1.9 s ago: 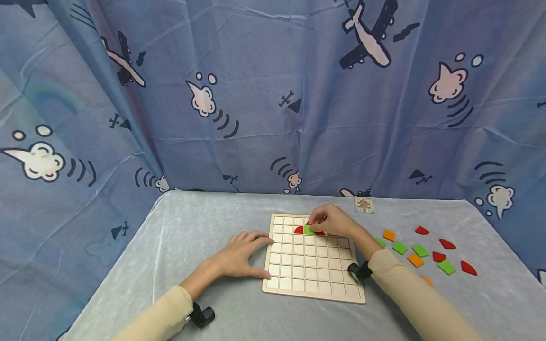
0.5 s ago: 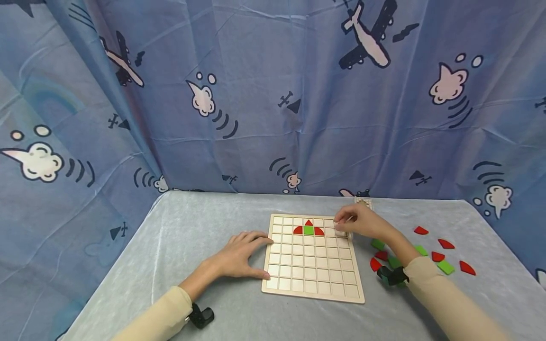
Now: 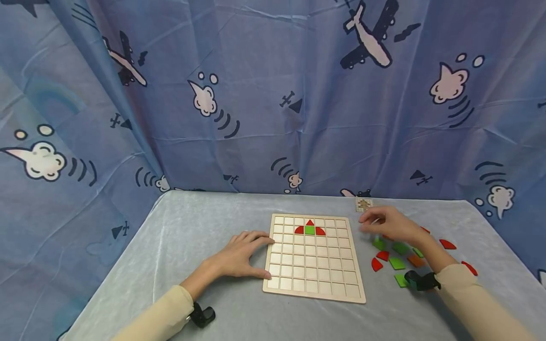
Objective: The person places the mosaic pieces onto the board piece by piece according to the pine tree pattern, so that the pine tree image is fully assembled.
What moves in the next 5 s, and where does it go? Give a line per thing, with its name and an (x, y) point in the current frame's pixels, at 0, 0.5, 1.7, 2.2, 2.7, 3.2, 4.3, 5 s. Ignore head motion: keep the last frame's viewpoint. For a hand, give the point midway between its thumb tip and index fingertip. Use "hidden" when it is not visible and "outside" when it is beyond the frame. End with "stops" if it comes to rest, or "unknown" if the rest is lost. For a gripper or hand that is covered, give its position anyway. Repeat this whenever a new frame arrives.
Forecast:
orange square tile: (390, 235) (390, 235) (390, 235) (388, 232) (379, 232) (370, 233) (322, 235) (312, 237)
right hand: (368, 225) (390, 228) (394, 235) (394, 229) (386, 230) (377, 231) (332, 233) (321, 234)

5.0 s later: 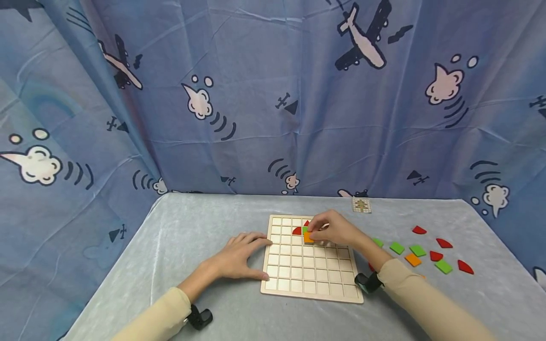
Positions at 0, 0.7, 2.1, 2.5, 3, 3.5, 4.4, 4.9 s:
right hand: (318, 235) (317, 237) (320, 239) (336, 236) (364, 233) (380, 237) stops

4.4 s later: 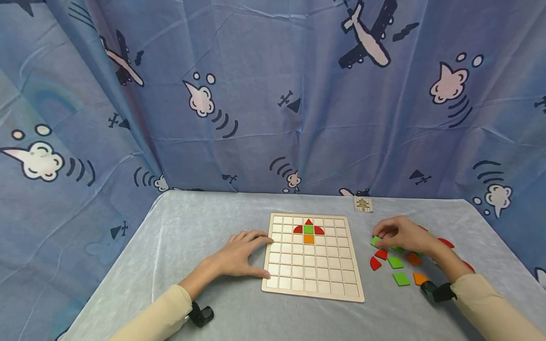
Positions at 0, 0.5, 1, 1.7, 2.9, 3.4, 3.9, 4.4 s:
green square tile: (377, 242) (376, 242) (372, 239) (357, 237) (316, 234) (306, 238) (301, 238) (298, 238)
right hand: (382, 241) (381, 240) (379, 236) (365, 233) (326, 231) (315, 235) (310, 234) (308, 234)

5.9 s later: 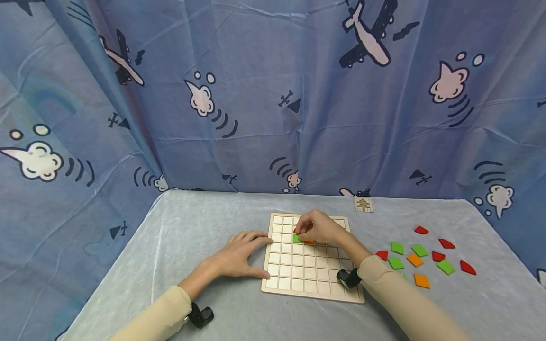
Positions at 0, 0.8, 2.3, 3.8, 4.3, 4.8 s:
green square tile: (398, 248) (398, 248) (398, 248) (398, 247) (389, 243) (368, 241)
right hand: (307, 236) (335, 231) (396, 243) (403, 248) (394, 242) (376, 238)

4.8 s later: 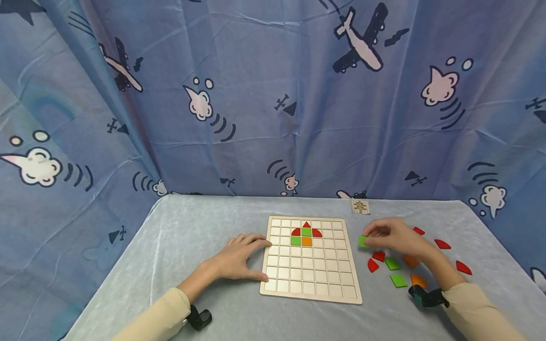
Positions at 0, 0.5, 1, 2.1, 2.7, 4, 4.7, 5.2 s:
green square tile: (364, 242) (345, 241) (328, 241) (318, 241) stops
right hand: (372, 239) (352, 238) (335, 238) (327, 239) (337, 237) (385, 251) (386, 255) (386, 250)

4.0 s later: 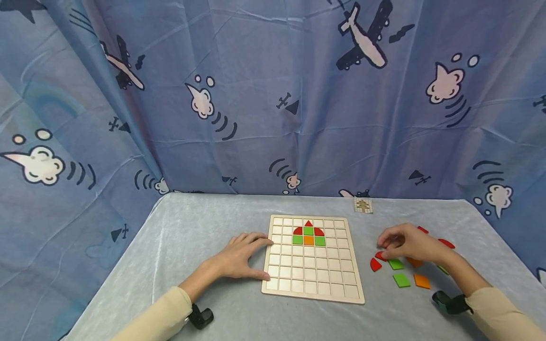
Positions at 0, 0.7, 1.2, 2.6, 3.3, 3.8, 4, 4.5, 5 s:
red quarter-circle tile: (381, 256) (381, 255) (380, 252) (340, 238) (314, 235) (301, 235) (296, 237) (287, 239) (287, 239)
right hand: (388, 251) (389, 256) (389, 250) (350, 235) (324, 231) (311, 232) (307, 233) (298, 234) (297, 237)

